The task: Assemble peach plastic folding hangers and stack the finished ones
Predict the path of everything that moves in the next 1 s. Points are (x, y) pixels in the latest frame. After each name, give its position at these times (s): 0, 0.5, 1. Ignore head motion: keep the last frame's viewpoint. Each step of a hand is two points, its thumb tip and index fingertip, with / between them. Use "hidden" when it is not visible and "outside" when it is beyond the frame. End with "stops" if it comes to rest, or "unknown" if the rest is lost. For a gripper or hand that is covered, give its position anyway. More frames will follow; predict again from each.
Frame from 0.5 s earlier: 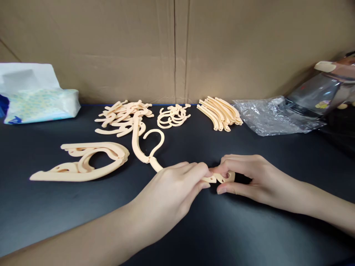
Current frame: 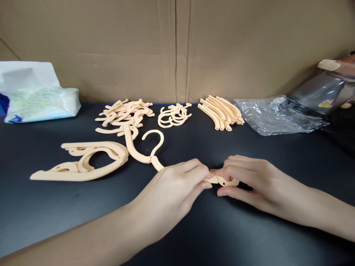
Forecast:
peach folding hanger: (160, 167) (187, 172) (196, 169)
left hand: (205, 181)/(212, 188) (206, 182)/(212, 182) (201, 177)/(210, 162)
right hand: (220, 190)/(216, 185) (246, 159)/(234, 165) unknown

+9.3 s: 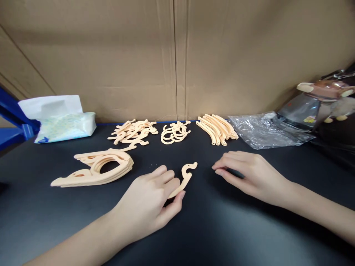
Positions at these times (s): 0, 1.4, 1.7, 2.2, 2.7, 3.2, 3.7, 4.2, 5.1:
peach S-shaped hanger clip: (184, 182) (188, 189) (189, 186) (189, 203) stops
peach S-shaped hanger clip: hidden (185, 169) (187, 173) (188, 190) stops
peach hanger hook: hidden hidden hidden hidden (173, 132) (187, 177) (187, 185) (189, 180) (189, 180)
left hand: (180, 189)/(173, 201) (176, 198)/(193, 183) (182, 189)/(191, 182) (179, 195)/(190, 192) (180, 199)/(192, 195) (173, 174)/(185, 159) (186, 193)/(185, 191) (185, 186)/(183, 190) (183, 186)/(183, 190)
right hand: (220, 170)/(215, 172) (200, 168)/(201, 168) (187, 148)/(187, 147) (161, 140)/(166, 141) (177, 140)/(178, 143) (200, 184)/(201, 187) (197, 191)/(201, 195) (232, 122)/(226, 123) (220, 123)/(220, 121)

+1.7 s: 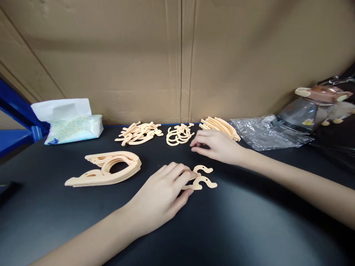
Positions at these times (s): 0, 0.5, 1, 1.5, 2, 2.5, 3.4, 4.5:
peach S-shaped hanger clip: (197, 185) (198, 201) stops
peach S-shaped hanger clip: (196, 172) (197, 188) stops
peach hanger hook: hidden hidden (179, 134) (194, 177) (195, 184) (197, 179) (196, 179) (196, 182)
left hand: (189, 188)/(198, 181) (188, 194)/(198, 191) (189, 197)/(199, 194) (182, 173)/(193, 159) (195, 191)/(193, 190) (193, 185)/(191, 189) (192, 185)/(191, 189) (192, 194)/(196, 192)
right hand: (193, 149)/(193, 148) (166, 142)/(171, 142) (182, 141)/(184, 144) (207, 183)/(208, 186) (205, 190)/(208, 193) (235, 124)/(229, 125) (223, 125)/(223, 123) (209, 145)/(201, 139)

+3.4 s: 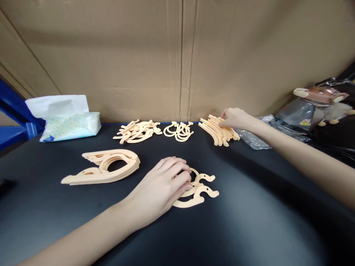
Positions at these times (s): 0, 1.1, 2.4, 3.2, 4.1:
long curved peach hanger arm: hidden (209, 155) (203, 185) stops
long curved peach hanger arm: hidden (209, 149) (203, 175) stops
left hand: (190, 184)/(190, 188) (191, 192)/(195, 191) (188, 184)/(192, 182) (188, 184)/(195, 176) (188, 184)/(194, 179)
right hand: (222, 124)/(222, 122) (208, 144)/(200, 138) (226, 121)/(222, 126) (211, 122)/(216, 123) unknown

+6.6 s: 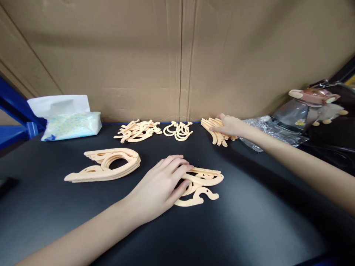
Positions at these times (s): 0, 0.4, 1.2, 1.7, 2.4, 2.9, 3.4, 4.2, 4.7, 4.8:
peach S-shaped hanger clip: (197, 198) (197, 198) (197, 198) (197, 198) (197, 198) (198, 203) stops
peach S-shaped hanger clip: (196, 184) (196, 184) (196, 184) (196, 184) (196, 184) (200, 186) (202, 189) stops
peach hanger hook: hidden hidden hidden (179, 192) (184, 182) (190, 189) (187, 177) (192, 174) (222, 156) (231, 153)
long curved peach hanger arm: (201, 180) (201, 180) (201, 180) (196, 179) (198, 166) (195, 160) (197, 167) stops
long curved peach hanger arm: (201, 171) (201, 171) (201, 171) (194, 168) (196, 162) (188, 163) (186, 159) stops
left hand: (188, 182)/(194, 172) (187, 182)/(194, 172) (187, 181)/(195, 171) (173, 163)/(184, 162) (184, 188)/(183, 184) (185, 193)/(185, 200) (180, 178)/(185, 180) (195, 172)/(191, 168) (180, 167)/(185, 162) (183, 170)/(190, 161)
right hand: (210, 128)/(217, 120) (206, 126)/(213, 120) (206, 125)/(215, 114) (209, 182)/(204, 171) (213, 173)/(207, 169) (211, 167)/(207, 164) (210, 172)/(206, 166) (212, 177)/(194, 173) (222, 146)/(222, 160) (228, 135)/(228, 151)

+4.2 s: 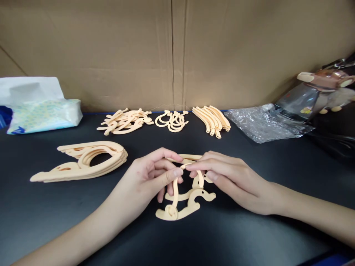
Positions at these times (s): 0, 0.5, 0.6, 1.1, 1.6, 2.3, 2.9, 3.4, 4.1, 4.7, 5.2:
peach S-shaped hanger clip: (191, 205) (191, 205) (191, 205) (191, 205) (191, 205) (191, 205) (191, 205) (191, 205) (191, 205) (192, 233) (192, 237)
peach hanger hook: (183, 172) (219, 150) (230, 147) (231, 137) (227, 140) (209, 157) (204, 160) (204, 161) stops
long curved peach hanger arm: (191, 163) (190, 163) (192, 163) (207, 164) (181, 160) (157, 186) (162, 182) (162, 181) (162, 181) (168, 183) (164, 181)
left hand: (187, 169)/(183, 164) (170, 164)/(177, 157) (174, 167)/(183, 156) (206, 166)/(205, 162) (173, 165)/(181, 163) (174, 192)/(185, 185) (176, 193)/(191, 184) (178, 193)/(196, 184) (177, 190)/(192, 182) (180, 188)/(193, 185) (176, 189)/(190, 188)
right hand: (207, 176)/(185, 172) (220, 139)/(219, 155) (227, 125)/(226, 144) (215, 143)/(228, 137) (213, 144)/(223, 138) (200, 168)/(191, 140) (197, 173)/(187, 146) (196, 175)/(187, 151) (197, 177)/(190, 153) (193, 184)/(200, 164) (198, 174)/(204, 158)

